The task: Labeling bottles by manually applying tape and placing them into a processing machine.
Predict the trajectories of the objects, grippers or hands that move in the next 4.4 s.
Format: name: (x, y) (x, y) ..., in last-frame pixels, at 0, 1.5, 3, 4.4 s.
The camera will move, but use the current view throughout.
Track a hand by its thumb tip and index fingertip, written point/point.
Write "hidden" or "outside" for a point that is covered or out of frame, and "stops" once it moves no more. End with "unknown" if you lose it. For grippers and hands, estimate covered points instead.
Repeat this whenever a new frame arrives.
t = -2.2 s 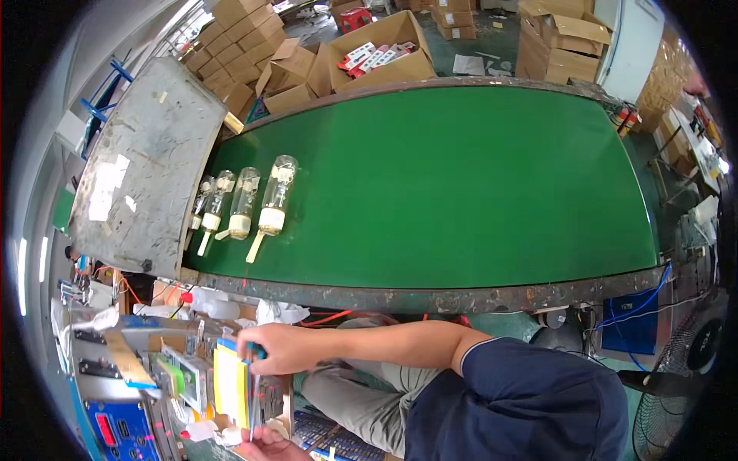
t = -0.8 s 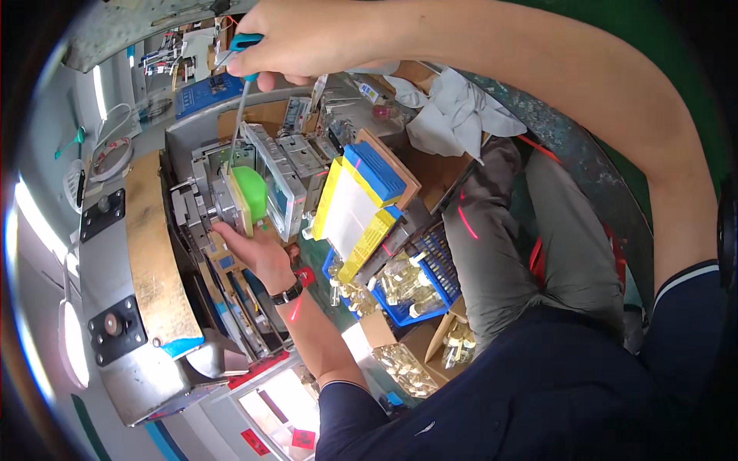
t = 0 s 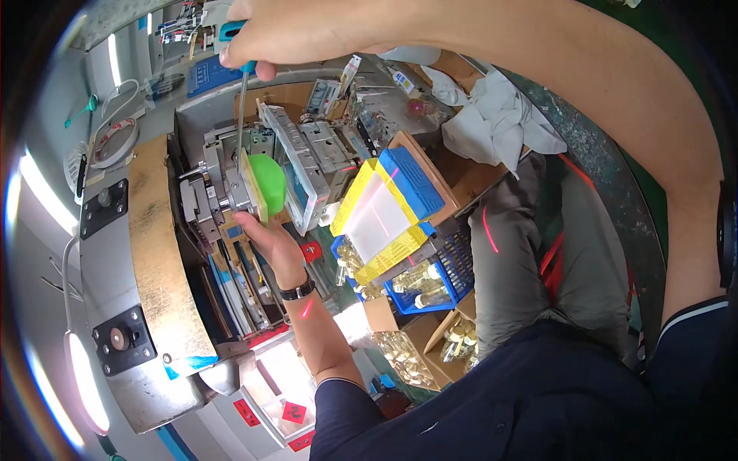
teal T-handle hex key: (246, 60) (217, 78) (199, 75) hidden
left hand: (232, 219)/(256, 194) (252, 206)/(255, 195) (223, 216)/(253, 192) (259, 218)/(256, 199)
right hand: (243, 55)/(248, 70) (214, 99)/(216, 78) (202, 88)/(199, 79) outside

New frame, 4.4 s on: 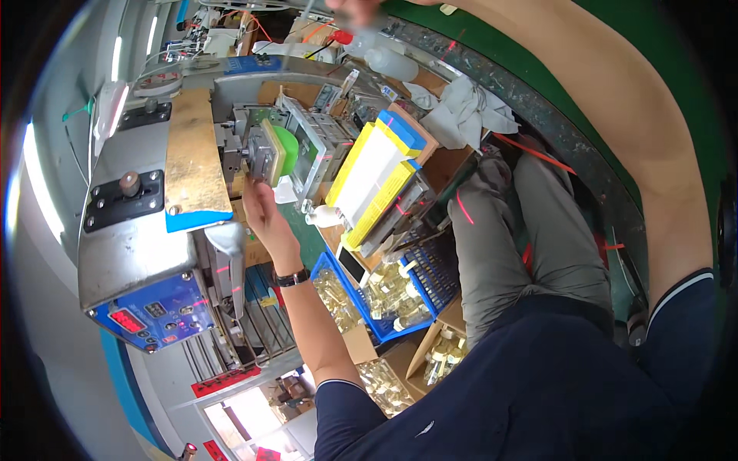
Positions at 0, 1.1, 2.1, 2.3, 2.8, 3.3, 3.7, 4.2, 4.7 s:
teal T-handle hex key: hidden (277, 99) (265, 109) (264, 109) stops
left hand: (261, 190)/(259, 177) (268, 164)/(256, 161) (258, 161)/(266, 161) (257, 161)/(265, 162) (255, 160)/(268, 161) (256, 157)/(268, 160) stops
right hand: outside (282, 100)/(284, 90) (278, 111)/(272, 108) (274, 110)/(269, 107) stops

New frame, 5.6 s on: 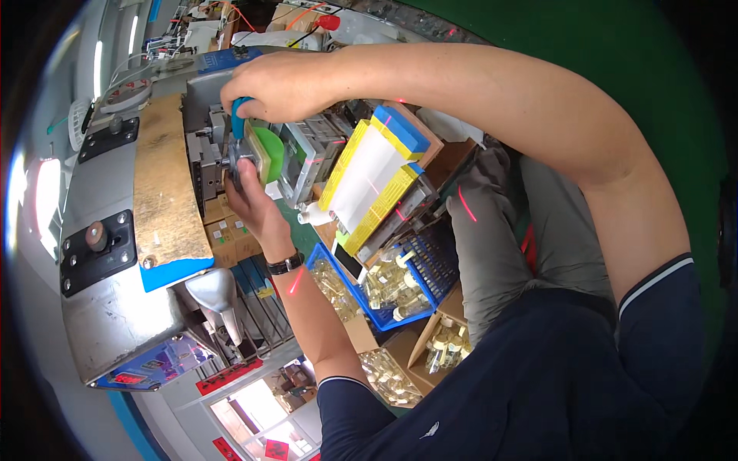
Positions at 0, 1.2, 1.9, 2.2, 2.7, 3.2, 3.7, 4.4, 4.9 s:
teal T-handle hex key: (238, 118) (248, 82) (259, 36) (292, 117) (381, 266) (276, 224) (237, 198) (277, 195) (276, 189)
left hand: (240, 164)/(250, 160) (295, 269)/(279, 254) (324, 267)/(315, 249) (339, 228)/(345, 201) (296, 219)/(301, 207) (234, 183)/(232, 170) (233, 184)/(227, 174) (268, 160)/(269, 145) (274, 151)/(281, 134)
right hand: (246, 114)/(245, 112) (252, 84)/(252, 86) (283, 22)/(279, 32) (395, 127)/(364, 111) (407, 321)/(385, 336) (310, 233)/(296, 227) (304, 229)/(294, 220) (292, 224)/(281, 211) (289, 219)/(286, 209)

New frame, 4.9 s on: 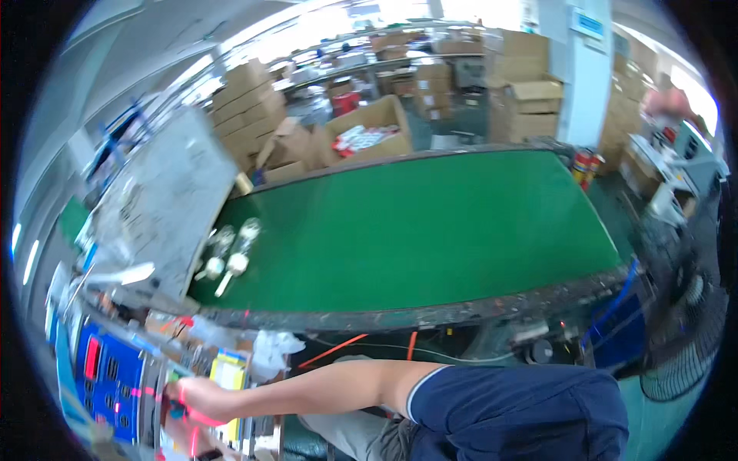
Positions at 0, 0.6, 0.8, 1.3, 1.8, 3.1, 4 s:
teal T-handle hex key: (175, 407) (292, 390) (333, 339) (339, 319) (293, 335) hidden hidden
left hand: (170, 391)/(172, 381) (269, 389)/(270, 381) (339, 410)/(325, 402) (361, 421)/(339, 411) (365, 427)/(346, 420) (365, 436)/(348, 434) outside
right hand: (187, 414)/(184, 406) (324, 405)/(289, 386) (352, 362)/(325, 340) (355, 333)/(339, 315) (304, 340)/(288, 326) (188, 367)/(159, 330) (318, 459)/outside

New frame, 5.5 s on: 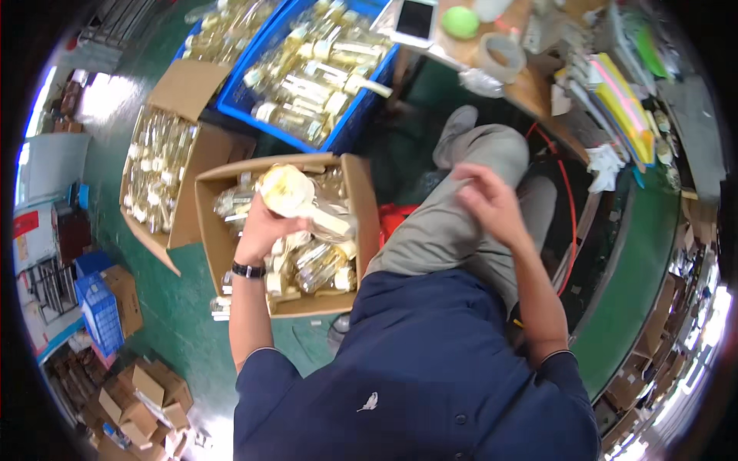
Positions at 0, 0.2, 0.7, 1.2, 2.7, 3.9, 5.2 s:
clear bottle with cream lid and strap: (295, 198) (413, 203) (585, 212) (632, 110) (620, 100) stops
roll of clear tape: (502, 56) (502, 56) (502, 56) (502, 56) (502, 56) (502, 56) (532, 168)
left hand: (315, 231)/(303, 171) (389, 246)/(415, 140) (532, 177)/(556, 160) (602, 88)/(583, 57) (600, 79)/(578, 46) (597, 79)/(576, 47) (504, 152)/(509, 132)
right hand: (461, 196)/(456, 169) (474, 222)/(464, 172) (596, 276)/(620, 221) (645, 173)/(664, 135) (641, 150)/(653, 123) (641, 151)/(652, 122) (549, 216)/(577, 174)

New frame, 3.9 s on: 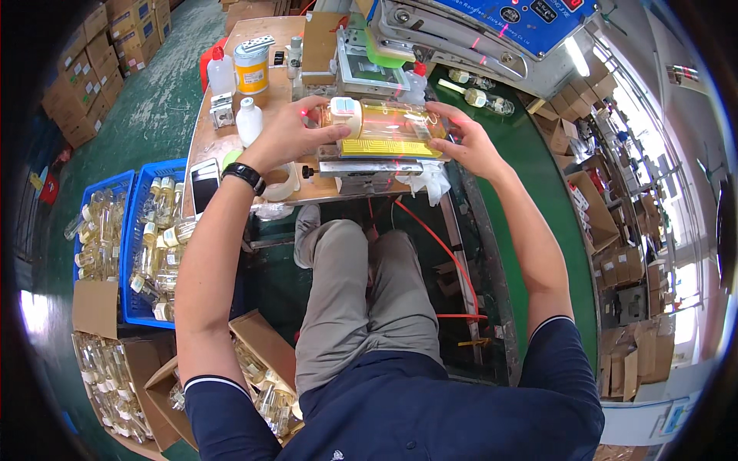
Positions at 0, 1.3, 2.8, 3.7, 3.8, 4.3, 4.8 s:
roll of clear tape: (279, 182) (342, 259) (441, 191) (471, 112) stops
left hand: (344, 134)/(324, 114) (277, 290)/(280, 265) (318, 218)/(307, 199) (337, 98)/(314, 84) (341, 96)/(317, 83) (341, 100)/(318, 88) (322, 103)/(307, 85)
right hand: (435, 145)/(428, 109) (370, 286)/(360, 243) (486, 198)/(490, 175) (486, 121)/(483, 115) stops

